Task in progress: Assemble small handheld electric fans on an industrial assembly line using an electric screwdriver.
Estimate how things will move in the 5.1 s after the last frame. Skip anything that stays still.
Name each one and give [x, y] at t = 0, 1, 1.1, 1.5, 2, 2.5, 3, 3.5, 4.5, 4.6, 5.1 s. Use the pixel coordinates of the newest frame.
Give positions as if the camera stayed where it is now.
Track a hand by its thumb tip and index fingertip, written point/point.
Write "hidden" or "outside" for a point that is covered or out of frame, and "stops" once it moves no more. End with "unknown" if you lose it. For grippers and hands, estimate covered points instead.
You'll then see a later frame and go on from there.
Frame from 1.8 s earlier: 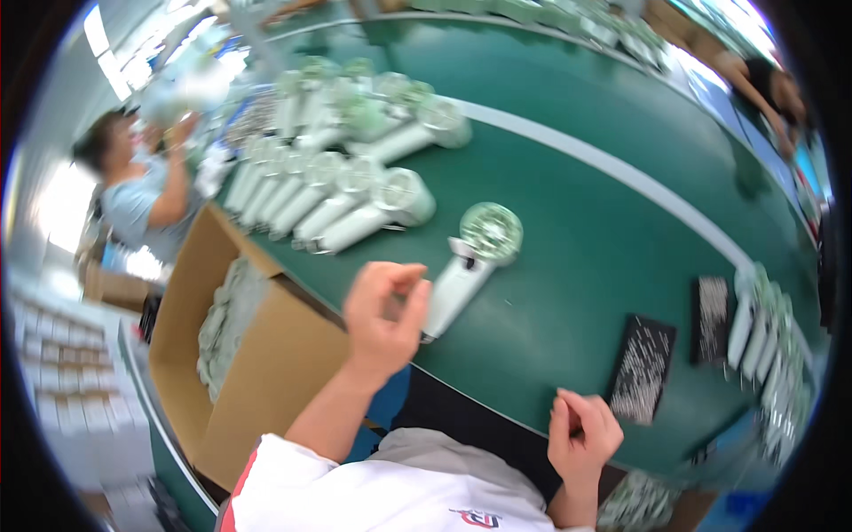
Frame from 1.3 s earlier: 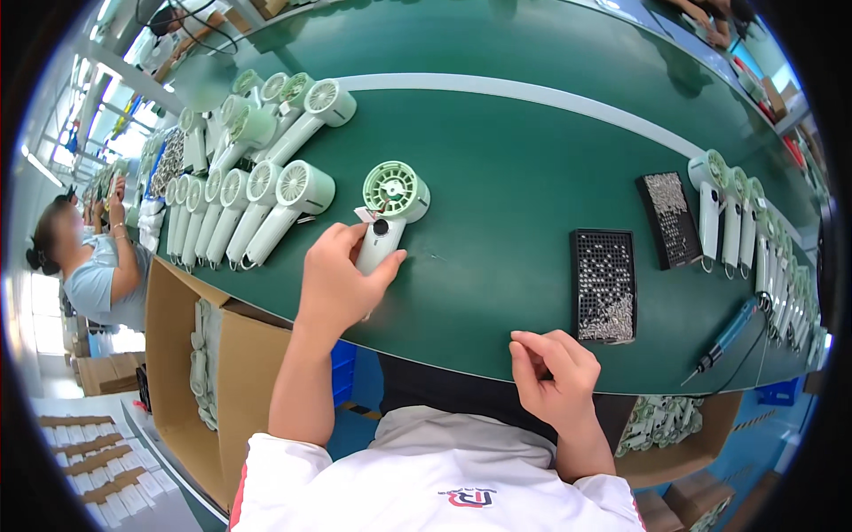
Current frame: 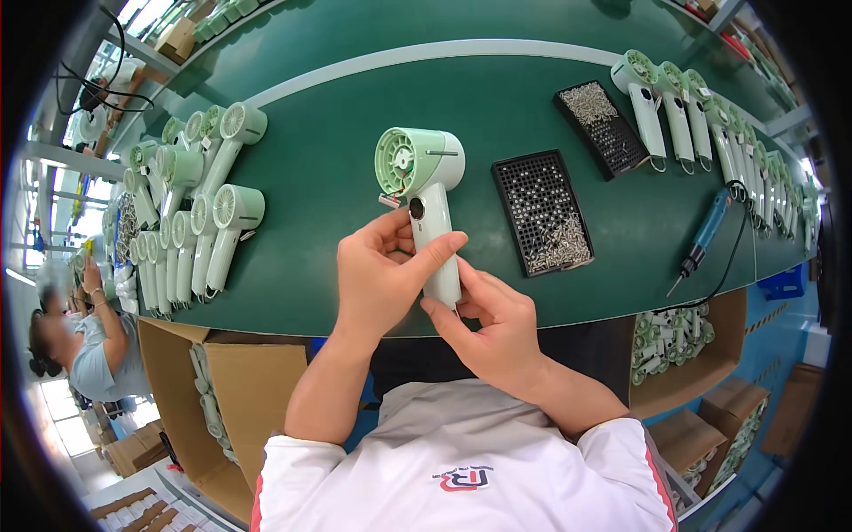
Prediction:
white and green handheld fan: [427, 213] [386, 272] [389, 271] [412, 264] [441, 202] [432, 168] [437, 148] [421, 155] stops
white and green handheld fan: hidden [128, 341] [128, 341] [128, 341] [128, 341] [184, 318] [194, 321] [192, 372] [740, 377] [734, 382] [674, 382]
blue electric screwdriver: [704, 235] [704, 235] [704, 235] [704, 235] [704, 235] [704, 235] [704, 235] [704, 235] [704, 235] [712, 239] [740, 268]
left hand: [456, 239]/[434, 216] [370, 217]/[365, 175] [374, 215]/[369, 177] [401, 200]/[399, 181] [318, 270]/[284, 250] [233, 312]/[180, 294] [240, 329]/[201, 299] [246, 292]/[254, 278] [483, 285]/[491, 239] [498, 293]/[508, 253] [543, 340]/[539, 289]
right hand: [435, 308]/[445, 251] [427, 356]/[426, 301] [425, 356]/[424, 302] [451, 338]/[439, 302] [472, 257]/[459, 240] [446, 233]/[463, 191] [449, 208]/[480, 170] [376, 337]/[341, 270] [694, 227]/[717, 229] [710, 207]/[724, 233] [742, 235]/[725, 226]

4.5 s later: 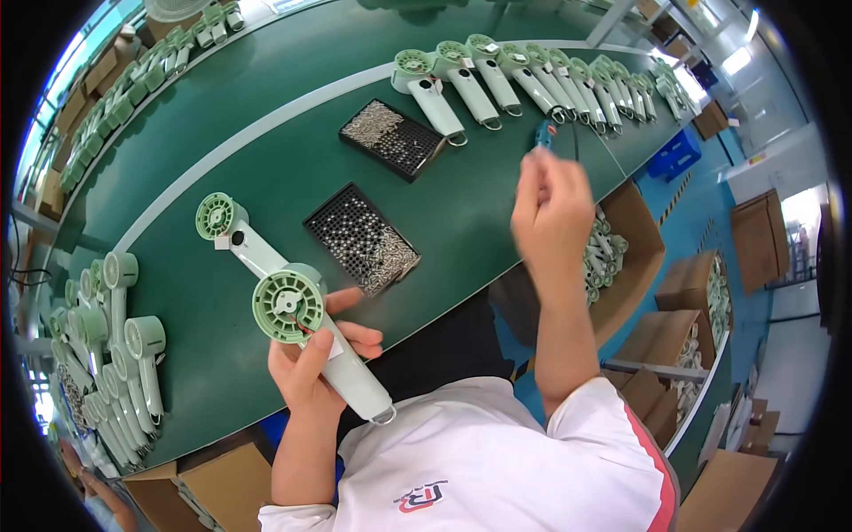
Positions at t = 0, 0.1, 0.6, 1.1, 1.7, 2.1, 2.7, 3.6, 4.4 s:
white and green handheld fan: [319, 340] [346, 342] [418, 348] [441, 362] [349, 393] [308, 417] [292, 425] [299, 420] [298, 418]
blue electric screwdriver: [543, 140] [535, 173] [564, 182] [560, 197] [579, 268] [463, 392] [388, 429] [363, 437] [396, 424]
left hand: [320, 332]/[319, 290] [334, 332]/[339, 294] [407, 348]/[384, 308] [432, 360]/[392, 297] [424, 390]/[344, 320] [391, 389]/[321, 334] [352, 377]/[317, 330] stops
right hand: [505, 175]/[535, 162] [529, 146]/[559, 158] [566, 150]/[549, 154] [594, 164]/[526, 164] [704, 297]/[582, 147] [586, 457]/[459, 390] [460, 487]/[368, 392] [380, 449]/[357, 379] [474, 472]/[356, 396]

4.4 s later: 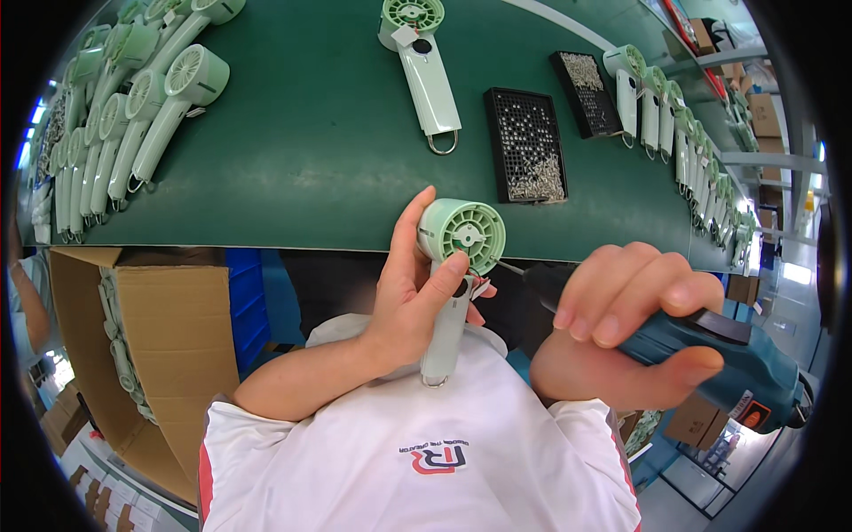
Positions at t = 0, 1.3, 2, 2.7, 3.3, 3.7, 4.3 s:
white and green handheld fan: [454, 279] [486, 202] [495, 246] [490, 253] [482, 255] [477, 251] [512, 209]
blue electric screwdriver: [672, 339] [705, 234] [738, 283] [721, 289] [711, 290] [726, 293] [711, 240]
left hand: [455, 258]/[434, 191] [479, 156]/[502, 139] [503, 224]/[497, 159] [511, 244]/[494, 178] [502, 242]/[485, 182] [492, 223]/[482, 176] [518, 175]/[514, 127]
right hand: [714, 397]/[680, 297] [750, 251]/[736, 195] [775, 360]/[787, 256] [737, 341]/[702, 229] [736, 323]/[682, 239] [763, 351]/[772, 256] [736, 243]/[721, 186]

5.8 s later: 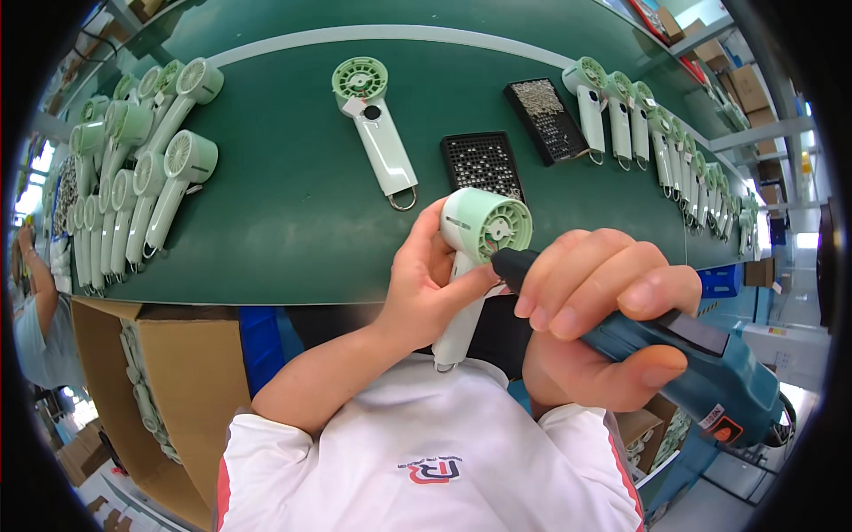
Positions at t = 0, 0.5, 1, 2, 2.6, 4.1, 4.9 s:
white and green handheld fan: [473, 269] [475, 267] [467, 264] [441, 267] [444, 266] [489, 159] [474, 246]
blue electric screwdriver: [646, 339] [642, 323] [638, 316] [629, 337] [627, 332] [663, 293] [638, 364]
left hand: [494, 267]/[472, 196] [502, 268]/[478, 200] [494, 262]/[467, 196] [461, 269]/[431, 194] [472, 273]/[436, 193] [464, 179]/[500, 116] [489, 248]/[482, 181]
right hand: [680, 400]/[636, 294] [692, 379]/[643, 295] [701, 372]/[644, 296] [694, 417]/[658, 317] [686, 402]/[650, 312] [725, 305]/[720, 261] [694, 436]/[708, 364]

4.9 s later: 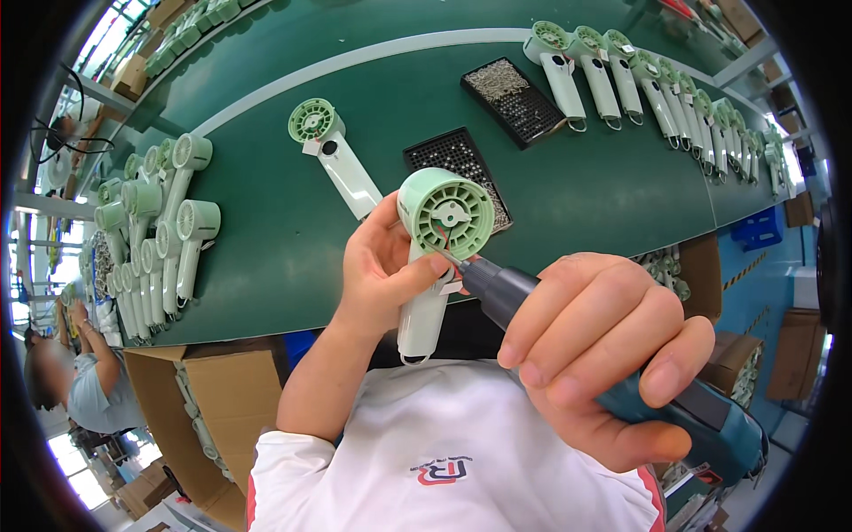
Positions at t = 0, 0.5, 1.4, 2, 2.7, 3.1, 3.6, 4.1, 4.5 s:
white and green handheld fan: [435, 255] [443, 252] [443, 255] [384, 278] [325, 273] [338, 278] [319, 283] [276, 274] [225, 254]
blue electric screwdriver: [612, 366] [607, 353] [597, 360] [640, 179] [626, 171] [582, 201] stops
left hand: [445, 255]/[437, 187] [462, 265]/[440, 185] [469, 265]/[445, 190] [380, 278]/[392, 210] [340, 267]/[300, 219] [364, 285]/[315, 221] [336, 290]/[303, 230] [275, 265]/[263, 234] [211, 251]/[208, 224]
right hand: [666, 470]/[663, 385] [659, 450]/[646, 354] [659, 449]/[621, 365] [630, 167]/[641, 160] [611, 182]/[647, 176] [335, 280]/[318, 190] [316, 277]/[302, 204] [302, 289]/[286, 216] [295, 310]/[264, 264]

